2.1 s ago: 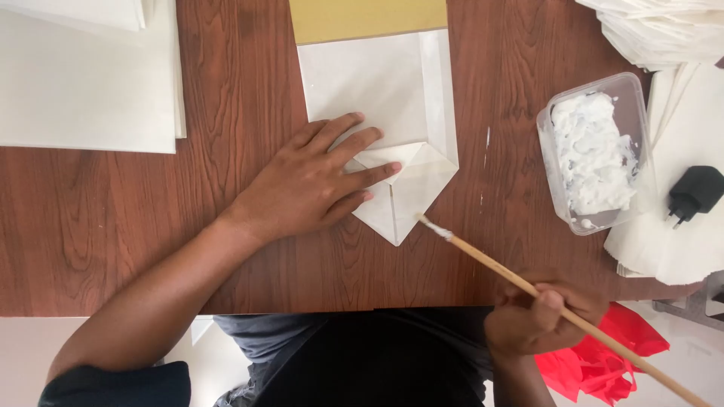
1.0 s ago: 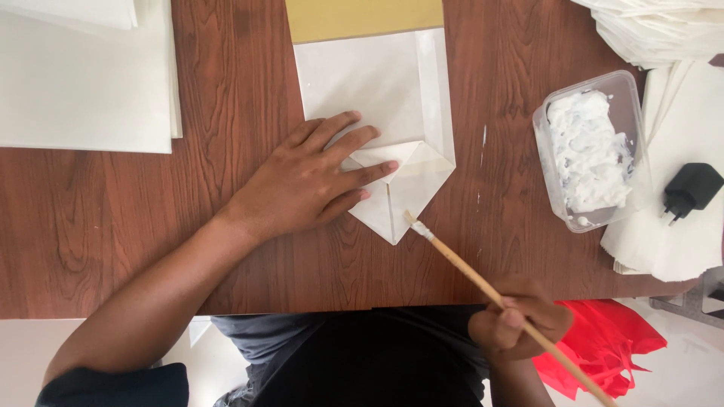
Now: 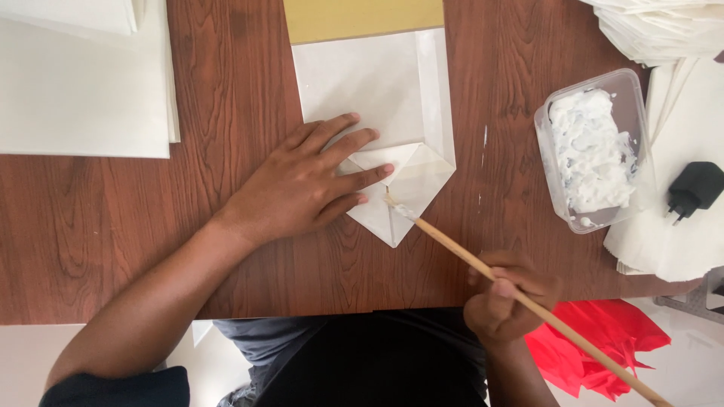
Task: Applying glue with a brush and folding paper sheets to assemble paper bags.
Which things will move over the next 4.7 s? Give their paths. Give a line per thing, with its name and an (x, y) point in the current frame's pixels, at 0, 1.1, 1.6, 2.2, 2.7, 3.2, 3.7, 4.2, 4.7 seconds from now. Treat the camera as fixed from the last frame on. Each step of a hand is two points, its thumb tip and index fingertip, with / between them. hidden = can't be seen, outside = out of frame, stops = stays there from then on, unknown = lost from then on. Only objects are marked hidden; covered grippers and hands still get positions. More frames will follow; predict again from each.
wooden glue brush: (526, 302) (535, 324) (510, 309) (623, 257) outside (656, 82) (652, 87) stops
left hand: (368, 196)/(390, 171) (339, 190)/(385, 176) (329, 186)/(379, 177) (336, 195)/(365, 183) (348, 232)/(367, 179) (344, 220)/(362, 175) (357, 237)/(364, 176) (362, 230)/(364, 181) (364, 251)/(371, 187)
right hand: (502, 281)/(491, 274) (510, 304)/(500, 302) (464, 281)/(454, 272) (683, 250)/(669, 284) outside (640, 74)/(661, 128) (432, 246)/(456, 239) (398, 251)/(406, 248) (391, 250)/(398, 254)

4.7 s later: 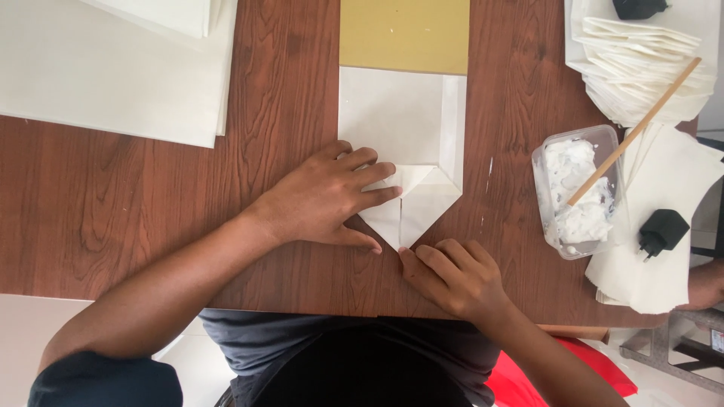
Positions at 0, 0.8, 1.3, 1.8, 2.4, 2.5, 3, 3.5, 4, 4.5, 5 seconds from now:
left hand: (378, 254)/(390, 197) (377, 227)/(388, 196) (378, 222)/(385, 193) (376, 220)/(386, 196) (382, 211)/(387, 194) (382, 212)/(390, 192) (379, 213)/(394, 189) (384, 214)/(402, 187) (390, 202)/(403, 154) (388, 200)/(405, 168) (374, 213)/(394, 190)
right hand: (404, 254)/(410, 259) (411, 195)/(413, 197) (408, 187)/(410, 188) (411, 180)/(429, 156) (414, 189)/(422, 158) (415, 186)/(422, 159) (419, 203)/(425, 164) (416, 210)/(424, 167) (409, 211)/(409, 164) (406, 189)/(413, 178) (411, 180)/(406, 191)

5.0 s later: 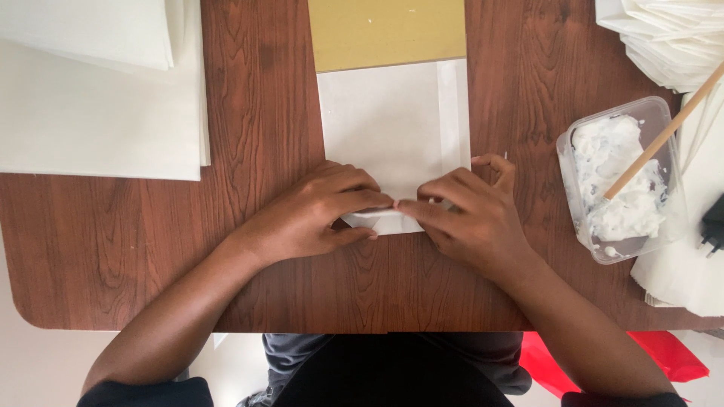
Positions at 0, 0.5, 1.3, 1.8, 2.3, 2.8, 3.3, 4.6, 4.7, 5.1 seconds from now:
white paper bag: (396, 148) (397, 145) (397, 161) (430, 201) (460, 320) (550, 377) (561, 391) (597, 162) (608, 174) (611, 131)
yellow cardboard template: (389, 45) (389, 45) (388, 35) (416, 19) outside outside outside (348, 149) stops
left hand: (373, 231)/(390, 207) (382, 233)/(382, 225) (372, 241)/(373, 234) (359, 222)/(332, 152) (380, 139)/outside unknown
right hand: (411, 192)/(403, 208) (418, 222)/(403, 221) (466, 181)/(480, 174) (466, 262)/(511, 197) (442, 297)/(449, 257) (446, 309)/(431, 319) (450, 327)/(445, 354) (519, 269)/(513, 257) (505, 267)/(498, 256) (558, 235)/(553, 230)

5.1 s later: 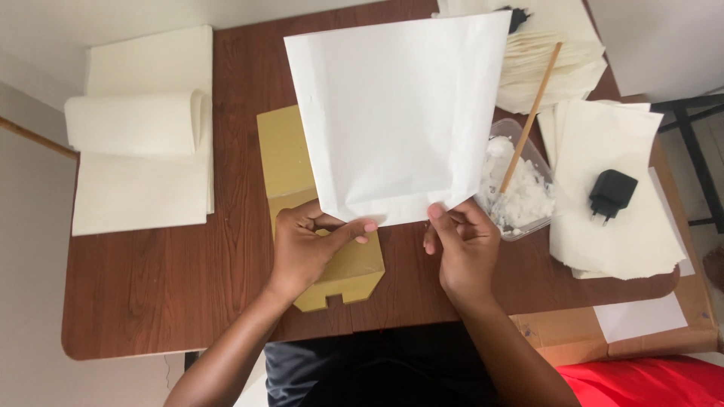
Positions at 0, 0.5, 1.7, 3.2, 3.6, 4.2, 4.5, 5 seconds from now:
white paper bag: (398, 122) outside outside (508, 10) stops
black charger with white writing: (516, 19) (516, 19) outside (495, 30) stops
left hand: (370, 228)/(361, 218) (454, 16)/(461, 13) outside unknown
right hand: (438, 209)/(437, 208) (672, 46)/(679, 65) (547, 15)/(542, 15) (620, 47)/(617, 39) (673, 204)/(675, 203) (448, 140)/(469, 138) (377, 147)/(383, 145) (364, 162)/(366, 163)

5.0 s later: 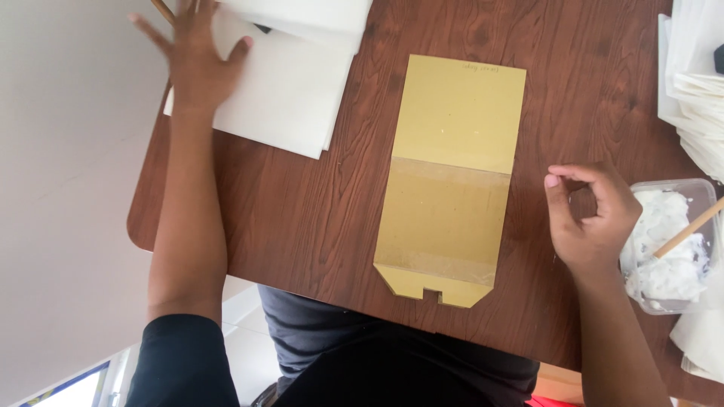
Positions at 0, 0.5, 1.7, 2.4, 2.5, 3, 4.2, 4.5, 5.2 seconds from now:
plain black charger: (262, 28) (262, 28) (271, 1) (273, 4) (276, 8) stops
white paper sheet: hidden (294, 50) outside (508, 110) (554, 131) (617, 196) (478, 234) (440, 208) (435, 270)
left hand: (249, 38)/outside (298, 2)/outside outside outside outside (436, 143)/(423, 56) unknown
right hand: (554, 171)/(554, 173) (551, 183)/(547, 185) (321, 7)/(338, 15) (635, 103)/(619, 113) (702, 128)/(681, 150) outside (546, 293)/(615, 286) (553, 265)/(546, 268) (540, 281)/(553, 283)

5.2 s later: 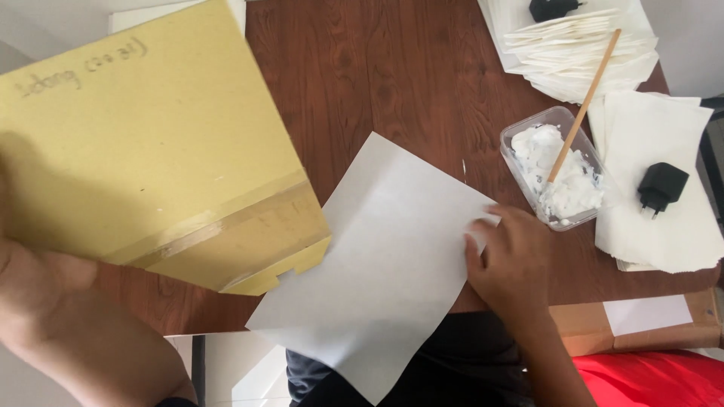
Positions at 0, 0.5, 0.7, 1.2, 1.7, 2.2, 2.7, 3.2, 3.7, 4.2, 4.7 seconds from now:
yellow cardboard template: hidden (168, 156) (197, 148) (336, 134) (391, 124) (391, 127) (377, 122) (379, 125) (384, 122) (381, 124) (360, 125)
white paper sheet: (379, 260) (395, 219) (392, 211) (391, 220) (391, 220) (384, 217) (379, 212) (392, 207) (383, 213) (380, 216) (360, 222)
right hand: (456, 233)/(465, 230) (419, 245)/(429, 200) (418, 237)/(432, 196) (467, 114)/(437, 139) (443, 121)/(447, 108) (449, 138)/(456, 96) (424, 141)/(441, 99) (397, 167)/(401, 131) (403, 162)/(409, 127) (401, 164)/(410, 128) (398, 162)/(396, 126)

